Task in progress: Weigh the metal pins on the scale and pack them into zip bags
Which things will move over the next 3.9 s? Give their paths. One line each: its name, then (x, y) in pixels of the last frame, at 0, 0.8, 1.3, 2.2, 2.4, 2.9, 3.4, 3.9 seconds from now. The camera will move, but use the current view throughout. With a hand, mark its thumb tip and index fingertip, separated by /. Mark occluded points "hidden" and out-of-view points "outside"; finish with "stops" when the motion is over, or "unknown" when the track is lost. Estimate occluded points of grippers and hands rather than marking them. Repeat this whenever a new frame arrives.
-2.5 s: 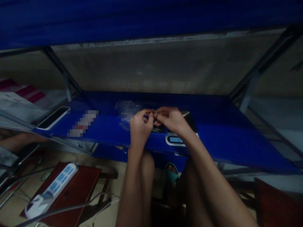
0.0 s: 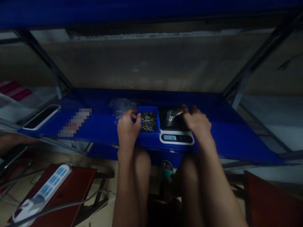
small bunch of metal pins: hidden hidden (147, 115) (155, 111) (156, 111) (166, 106) (173, 106) hidden
left hand: (139, 115)/(138, 112) (131, 110)/(132, 109) (134, 107)/(136, 109) (154, 113)/(155, 109) (153, 111)/(155, 111) (151, 110)/(152, 109) (139, 108)/(143, 110) (132, 108)/(136, 109)
right hand: (183, 105)/(189, 107) (143, 120)/(140, 118) (151, 118)/(147, 118) (157, 107)/(155, 106) (158, 107)/(156, 106) (168, 104)/(165, 104) (173, 102)/(171, 107) (148, 121)/(145, 119)

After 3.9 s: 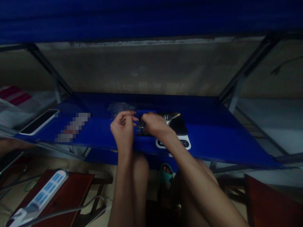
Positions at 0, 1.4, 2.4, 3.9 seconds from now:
small bunch of metal pins: hidden (144, 117) (149, 110) (167, 108)
left hand: (130, 113)/(134, 114) (137, 114)/(138, 114) (147, 118)/(146, 117) (143, 116)/(143, 116)
right hand: (146, 125)/(143, 123) (146, 118)/(145, 123) (149, 112)/(145, 113) (172, 108)/(165, 109)

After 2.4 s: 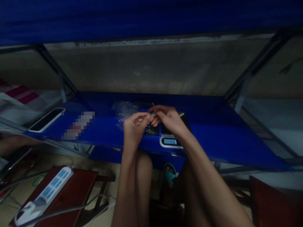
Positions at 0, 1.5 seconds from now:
small bunch of metal pins: (153, 109) (172, 107)
right hand: (153, 110)/(149, 112) (176, 107)/(169, 108)

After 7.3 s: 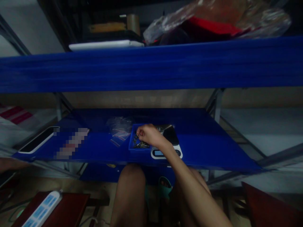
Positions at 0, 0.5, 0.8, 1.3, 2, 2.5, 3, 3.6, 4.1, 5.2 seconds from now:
small bunch of metal pins: (138, 135) (147, 127) (152, 122) (160, 130) hidden hidden hidden hidden hidden hidden
small bunch of metal pins: hidden hidden hidden hidden hidden (139, 137) (138, 132) (142, 125) (143, 124) (140, 123)

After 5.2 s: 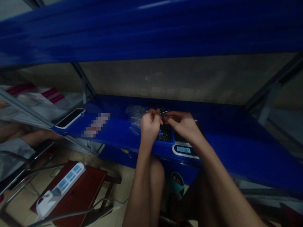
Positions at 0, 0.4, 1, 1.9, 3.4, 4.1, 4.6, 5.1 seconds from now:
small bunch of metal pins: (164, 113) (166, 113) (170, 113) (179, 115) hidden hidden hidden hidden
small bunch of metal pins: hidden hidden hidden hidden hidden (159, 126) (168, 118) (165, 116)
left hand: (160, 108)/(160, 119) (163, 109)/(163, 119) (169, 111)/(168, 120) (176, 113)/(175, 120) (153, 107)/(158, 113) (152, 108)/(157, 112) (169, 113)/(165, 118) (166, 111)/(163, 114)
right hand: (165, 118)/(163, 118) (168, 109)/(168, 112) (169, 108)/(170, 111) (182, 109)/(182, 109) (158, 130)/(155, 125) (166, 128)/(161, 128) (168, 120)/(167, 117) (167, 116)/(165, 114)

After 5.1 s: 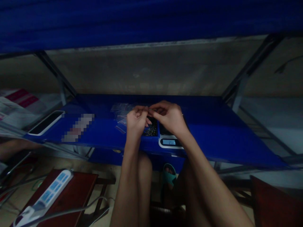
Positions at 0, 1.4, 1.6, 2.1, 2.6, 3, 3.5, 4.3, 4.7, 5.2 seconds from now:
small bunch of metal pins: (149, 112) (150, 108) (149, 107) (155, 105) (152, 104) (156, 105) (156, 105) (156, 107) (157, 107) (160, 110)
left hand: (149, 106)/(148, 110) (150, 102)/(147, 108) (147, 102)/(145, 108) (153, 104)/(151, 110) (150, 103)/(149, 109) (153, 102)/(150, 109) (155, 103)/(152, 110) (156, 105)/(153, 111) (157, 104)/(155, 111) (159, 107)/(158, 112)
right hand: (150, 112)/(149, 110) (152, 106)/(153, 106) (152, 106)/(151, 105) (156, 100)/(157, 101) (155, 101)/(155, 104) (158, 98)/(159, 106) (156, 100)/(157, 103) (156, 101)/(156, 102) (158, 100)/(159, 103) (160, 103)/(163, 107)

